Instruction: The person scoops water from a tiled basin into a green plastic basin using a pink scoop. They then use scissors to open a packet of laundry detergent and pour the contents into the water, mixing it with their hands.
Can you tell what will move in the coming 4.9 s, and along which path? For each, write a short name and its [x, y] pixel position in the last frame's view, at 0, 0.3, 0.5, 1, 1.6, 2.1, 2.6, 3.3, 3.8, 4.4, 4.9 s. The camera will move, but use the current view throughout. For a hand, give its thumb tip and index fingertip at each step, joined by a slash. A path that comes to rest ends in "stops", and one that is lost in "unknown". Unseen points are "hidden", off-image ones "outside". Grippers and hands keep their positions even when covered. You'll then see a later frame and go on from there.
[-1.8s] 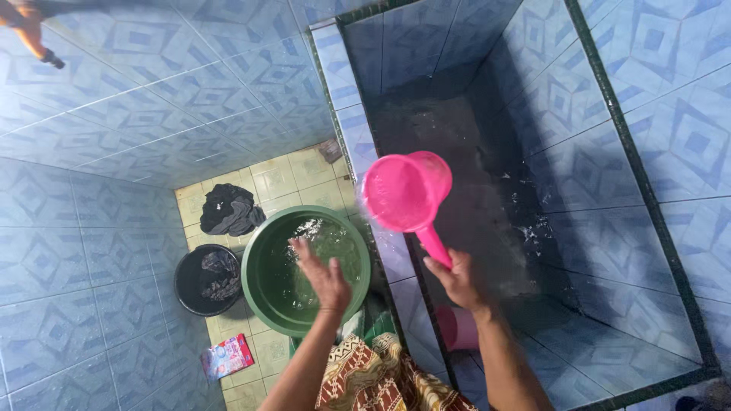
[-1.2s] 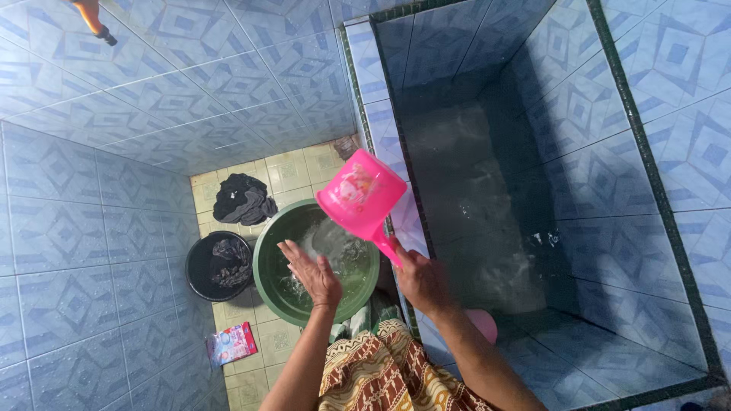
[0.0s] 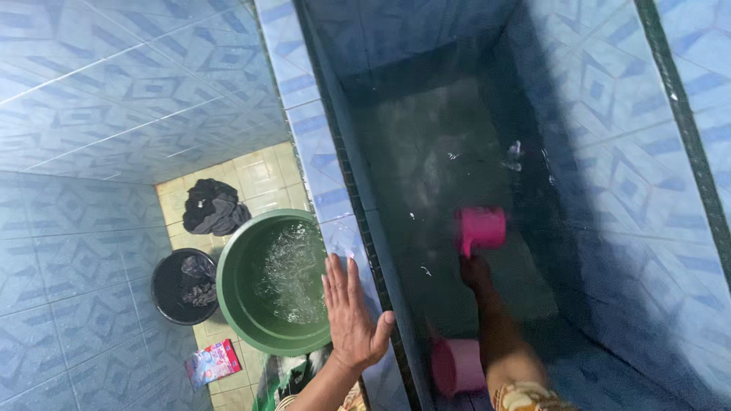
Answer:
bright pink water scoop: [481, 228] [452, 218] [443, 213] [339, 253] [249, 280] [467, 191] [511, 217] [460, 216] [325, 252] [224, 274] [495, 186]
left hand: [391, 310]/[346, 259] [389, 315]/[344, 262] [371, 337]/[329, 272] [244, 356]/[206, 306] [238, 361]/[195, 319] [365, 325]/[300, 279] [406, 293]/[349, 247] [364, 320]/[314, 266] [196, 347]/[156, 310] [192, 352]/[156, 313] [396, 304]/[345, 253]
right hand: [464, 252]/[463, 257] [457, 264]/[446, 258] [454, 285]/[438, 271] [372, 362]/[376, 349] [309, 378]/[297, 337] [441, 273]/[445, 272] [474, 255]/[481, 253] [469, 290]/[451, 277] [346, 355]/[350, 329] [296, 367]/[285, 327] [464, 259]/[473, 257]

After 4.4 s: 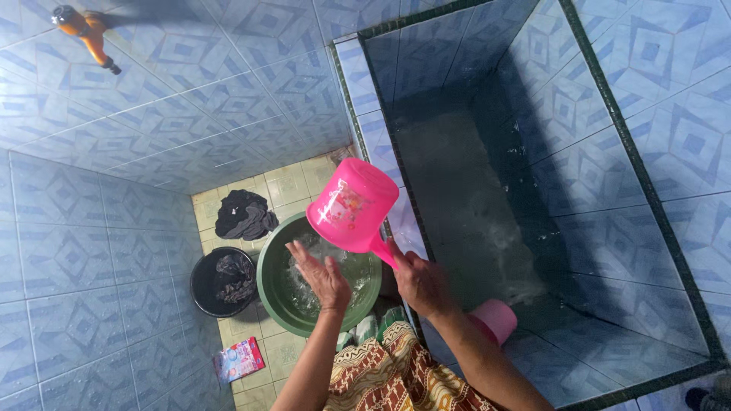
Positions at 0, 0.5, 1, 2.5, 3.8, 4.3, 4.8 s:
bright pink water scoop: [353, 208] [501, 176] [490, 215] [364, 192] [477, 208] [468, 171] [405, 176]
left hand: [328, 259]/[295, 241] [449, 235]/[416, 205] [453, 225]/[424, 197] [319, 243]/[290, 233] [452, 214]/[420, 188] [442, 216]/[412, 189] [343, 247]/[311, 236]
right hand: [394, 266]/[391, 238] [482, 225]/[487, 225] [469, 234]/[471, 240] [399, 252]/[395, 231] [465, 220]/[465, 228] [476, 219]/[467, 219] [428, 236]/[428, 235]

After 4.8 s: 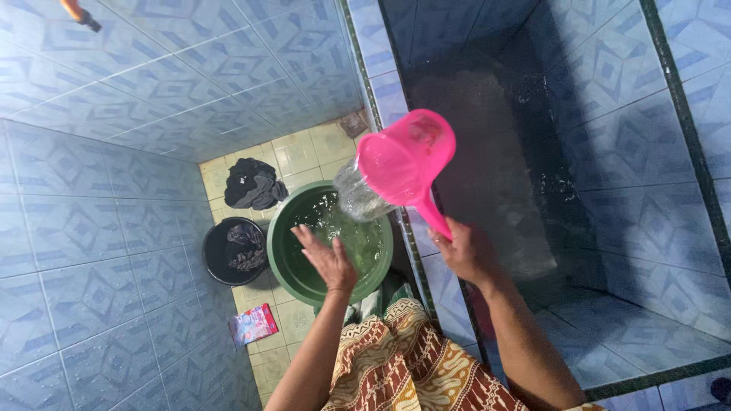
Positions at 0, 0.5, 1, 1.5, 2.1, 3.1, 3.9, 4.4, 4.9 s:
bright pink water scoop: [407, 161] [348, 189] [466, 137] [523, 191] [476, 152] [366, 183] [522, 155] [481, 175] [477, 150]
left hand: [335, 240]/[301, 225] [318, 249]/[285, 233] [425, 225]/[386, 195] [462, 213]/[427, 181] [453, 220]/[417, 183] [328, 237]/[293, 217] [459, 207]/[422, 170] [461, 209]/[427, 172] [427, 210]/[392, 181]
right hand: [430, 232]/[430, 229] [393, 253]/[389, 226] [478, 205]/[460, 199] [493, 223]/[496, 226] [475, 204]/[480, 215] [411, 248]/[409, 225] [497, 198]/[500, 201] [477, 202]/[476, 207] [478, 214]/[480, 219]

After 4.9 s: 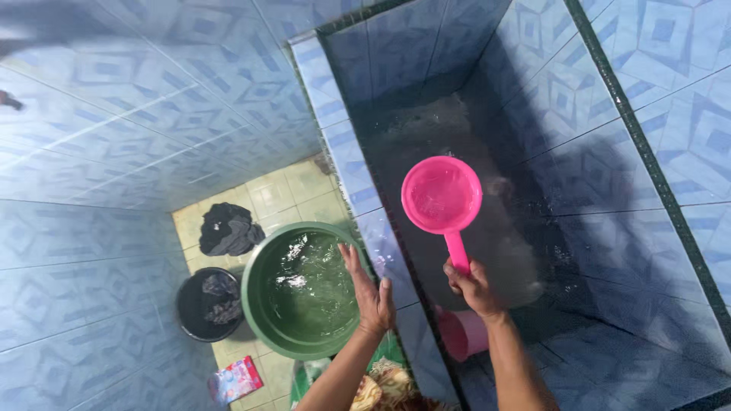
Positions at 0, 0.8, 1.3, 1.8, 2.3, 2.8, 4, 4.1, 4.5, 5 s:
bright pink water scoop: [441, 198] [295, 250] [397, 192] [505, 191] [458, 201] [452, 182] [321, 223] [380, 188] [498, 183] [455, 205]
left hand: [386, 278]/[349, 245] [253, 299]/[224, 293] [345, 274]/[303, 248] [426, 252]/[388, 215] [426, 248]/[387, 212] [389, 264]/[350, 229] [305, 277]/[272, 253] [334, 269]/[297, 243] [423, 241]/[387, 210] [425, 238]/[389, 207]
right hand: [448, 267]/[451, 272] [359, 305]/[360, 299] [400, 269]/[411, 254] [480, 242]/[482, 242] [455, 239]/[456, 249] [450, 256]/[453, 265] [375, 281]/[371, 259] [397, 262]/[401, 249] [475, 239]/[480, 236] [451, 233]/[449, 238]

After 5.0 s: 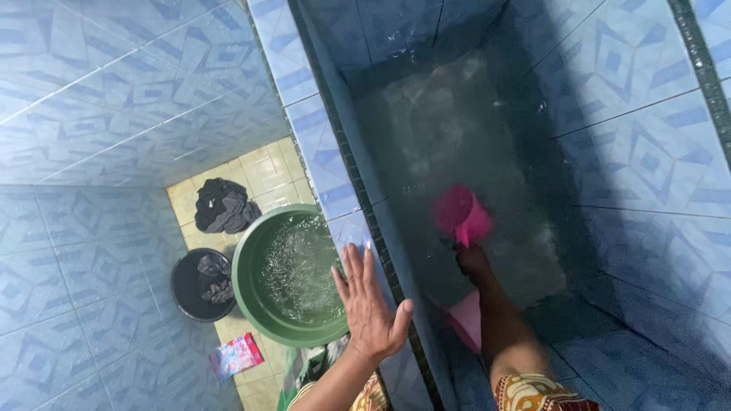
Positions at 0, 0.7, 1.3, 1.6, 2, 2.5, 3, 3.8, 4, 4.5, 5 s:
bright pink water scoop: [461, 216] [421, 214] [317, 239] [277, 251] [374, 213] [391, 224] [385, 220] [395, 195] stops
left hand: [410, 298]/[363, 250] [316, 347]/[270, 294] [195, 398]/[151, 350] [198, 397]/[154, 355] [253, 408]/[203, 363] [234, 409]/[183, 370] outside/[170, 392] outside outside outside outside
right hand: [456, 245]/[454, 251] [416, 346]/[421, 348] outside/[307, 399] outside/[271, 399] [363, 367]/[382, 333] [368, 373]/[388, 347] [344, 377]/[369, 352] outside outside outside outside

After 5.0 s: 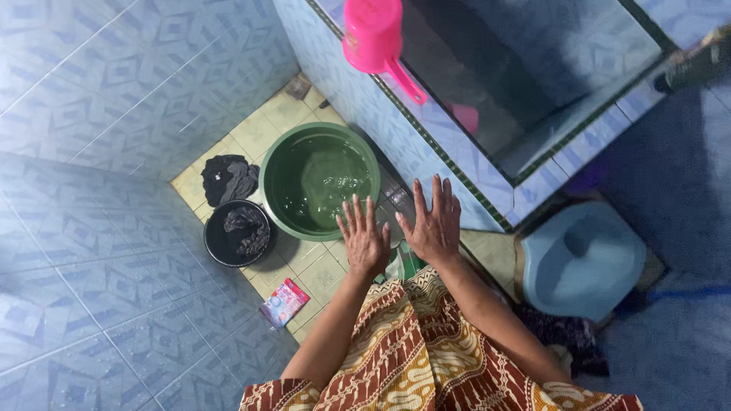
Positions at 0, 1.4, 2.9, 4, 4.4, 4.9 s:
left hand: [387, 225]/[366, 197] [462, 188]/[454, 158] [505, 181]/[504, 157] [465, 185]/[463, 163] [472, 187]/[470, 164] [473, 191]/[470, 164]
right hand: [398, 214]/[418, 179] [488, 169]/[519, 149] [513, 159]/[531, 144] [476, 154]/[487, 142] [478, 152]/[488, 138] [476, 150]/[486, 135]

